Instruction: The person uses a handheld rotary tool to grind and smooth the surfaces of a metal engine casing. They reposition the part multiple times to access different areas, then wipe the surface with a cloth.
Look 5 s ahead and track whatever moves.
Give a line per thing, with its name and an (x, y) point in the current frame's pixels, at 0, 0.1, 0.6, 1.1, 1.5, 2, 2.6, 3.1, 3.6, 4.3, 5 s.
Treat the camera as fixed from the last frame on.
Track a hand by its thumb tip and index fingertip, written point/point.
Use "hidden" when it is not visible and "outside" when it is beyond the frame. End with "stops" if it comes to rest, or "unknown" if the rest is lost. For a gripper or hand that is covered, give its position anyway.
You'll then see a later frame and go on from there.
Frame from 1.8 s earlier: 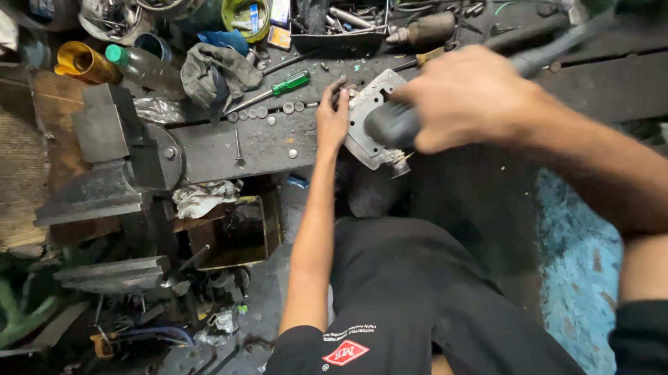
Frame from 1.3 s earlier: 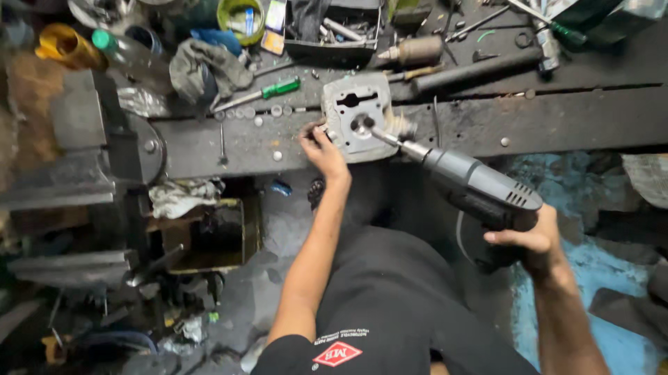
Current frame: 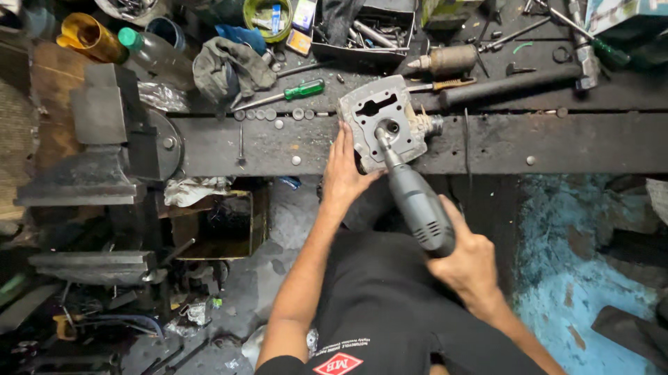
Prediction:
silver metal engine cylinder head: (382, 123) (383, 124) (384, 123) (380, 124) (378, 124) (381, 119) (369, 110) (374, 114) (372, 119) (368, 113) (391, 142)
grey corded electric drill: (417, 204) (421, 206) (463, 187) (466, 132) (443, 162) (465, 204) (500, 215) (470, 149) (420, 56) (365, 171) (556, 226)
left hand: (382, 175)/(341, 123) (383, 176)/(341, 123) (383, 176)/(341, 122) (382, 175)/(341, 123) (379, 176)/(338, 124) (377, 174)/(336, 120) (366, 160)/(327, 113) (371, 166)/(334, 117) (373, 170)/(334, 120) (358, 165)/(330, 120) (417, 196)/(384, 176)
right hand: (429, 248)/(446, 195) (431, 249)/(450, 198) (474, 236)/(483, 198) (501, 168)/(490, 132) (476, 199)/(462, 146) (467, 253)/(486, 202) (511, 259)/(510, 232) (500, 191)/(497, 161) (477, 48)/(455, 36) (406, 195)/(392, 153) (553, 277)/(566, 243)

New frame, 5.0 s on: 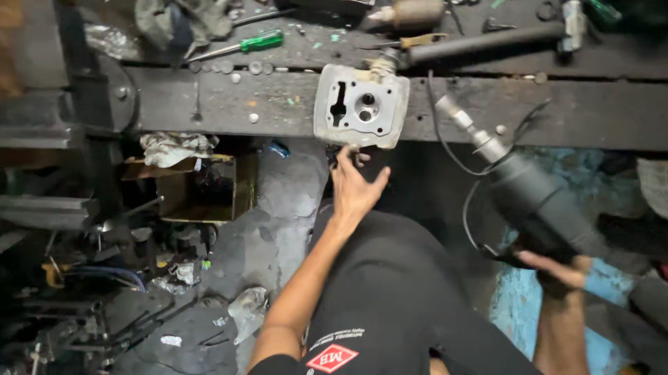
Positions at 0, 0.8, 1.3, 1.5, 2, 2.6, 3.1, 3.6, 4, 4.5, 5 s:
silver metal engine cylinder head: (360, 105) (374, 101) (379, 107) (380, 110) (377, 106) (372, 99) (371, 98) (374, 93) stops
grey corded electric drill: (534, 203) (415, 215) (403, 216) (403, 215) (413, 213) (411, 206) (415, 205) (432, 212) (433, 202) (430, 192) (431, 195)
left hand: (385, 164)/(352, 142) (372, 75)/(356, 73) (375, 84)/(357, 77) (380, 89)/(360, 77) (379, 88)/(357, 73) (372, 78)/(352, 61) (374, 77)/(349, 58) (378, 74)/(353, 57) (375, 72)/(354, 59) (373, 73)/(353, 61) (375, 77)/(357, 63)
right hand: (524, 257)/(544, 222) (415, 242)/(437, 213) (404, 233)/(424, 213) (403, 232)/(426, 211) (409, 238)/(428, 210) (404, 242)/(417, 210) (411, 246)/(420, 217) (437, 256)/(426, 226) (431, 248)/(424, 220) (424, 236)/(422, 221) (420, 235)/(422, 219)

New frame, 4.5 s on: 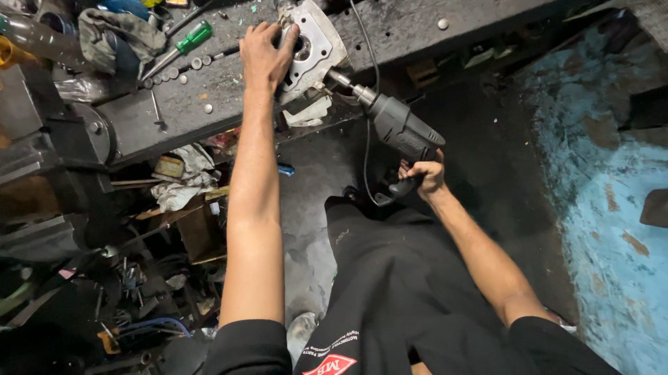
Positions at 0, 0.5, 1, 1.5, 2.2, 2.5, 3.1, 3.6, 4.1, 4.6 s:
grey corded electric drill: (403, 127) (405, 130) (399, 137) (402, 128) (397, 118) (409, 111) (419, 88) (405, 85) (414, 141) (387, 133)
left hand: (297, 29)/(282, 32) (300, 32)/(285, 32) (303, 30)/(284, 26) (303, 24)/(282, 21) (312, 30)/(291, 25) (313, 33)/(293, 29) (320, 34)/(299, 28) (319, 34)/(297, 25) (316, 34)/(293, 26) (309, 28)/(288, 21)
right hand: (415, 171)/(409, 159) (411, 172)/(408, 157) (404, 179)/(399, 175) (420, 167)/(410, 166) (420, 139)/(399, 151) (442, 114)/(425, 150) (451, 117)/(440, 86) (447, 113)/(435, 71) (434, 179)/(438, 134) (406, 167)/(406, 121)

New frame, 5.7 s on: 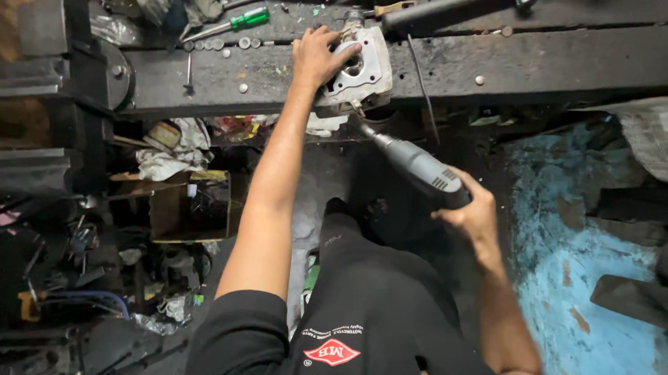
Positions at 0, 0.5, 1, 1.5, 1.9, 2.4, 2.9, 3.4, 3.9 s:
grey corded electric drill: (425, 172) (400, 154) (386, 152) (447, 167) (413, 167) (399, 153) (411, 140) (415, 172) (419, 156)
right hand: (436, 211)/(446, 164) (408, 192)/(424, 148) (408, 195)/(403, 134) (454, 210)/(466, 164) (419, 211)/(435, 169) (425, 195)/(422, 138) (448, 175)/(433, 126) (421, 216)/(433, 180) (437, 183)/(426, 194)

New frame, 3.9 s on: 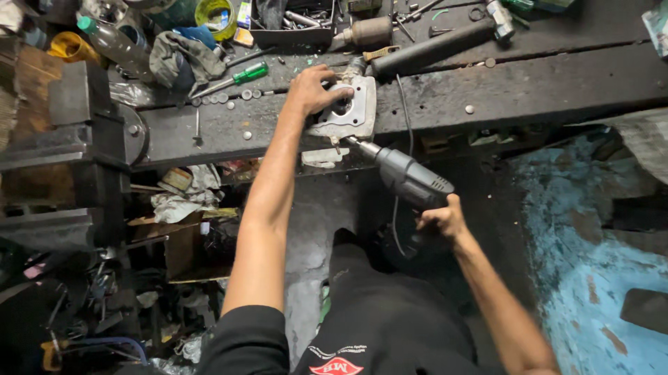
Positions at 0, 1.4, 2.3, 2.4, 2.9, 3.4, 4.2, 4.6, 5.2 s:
grey corded electric drill: (412, 180) (416, 185) (402, 176) (421, 182) (403, 198) (426, 169) (434, 164) (404, 183) (393, 182)
right hand: (433, 204)/(423, 216) (425, 222)/(429, 193) (427, 218)/(430, 171) (438, 217)/(445, 177) (415, 230)/(426, 192) (444, 206)/(431, 192) (458, 195)/(449, 177) (405, 218)/(417, 187) (417, 221)/(418, 168)

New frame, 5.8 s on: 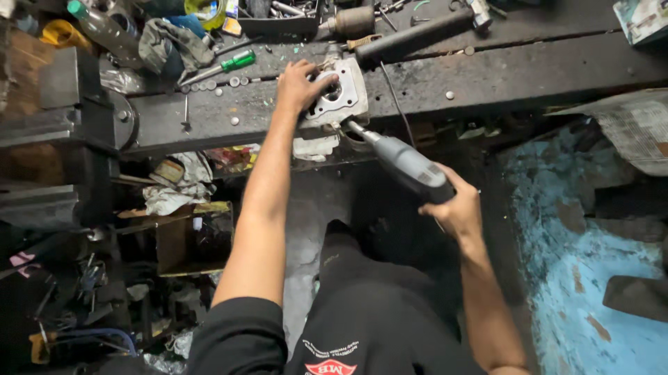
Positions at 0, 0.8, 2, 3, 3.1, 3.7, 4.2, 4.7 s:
silver metal engine cylinder head: (334, 94) (331, 95) (330, 98) (318, 92) (314, 94) (263, 77) (276, 97) (281, 99)
grey corded electric drill: (410, 168) (375, 156) (403, 163) (499, 151) (498, 162) (398, 153) (390, 156) (342, 137)
left hand: (334, 78)/(316, 68) (335, 82)/(315, 72) (336, 84)/(319, 76) (371, 97)/(359, 94) (357, 87)/(345, 86) (251, 71)/(248, 85) (281, 60)/(266, 63) (286, 65)/(272, 61)
right hand: (420, 207)/(429, 162) (409, 186)/(393, 137) (422, 191)/(417, 200) (501, 202)/(490, 193) (496, 211)/(487, 203) (425, 185)/(421, 158) (412, 188)/(409, 145) (368, 168)/(358, 121)

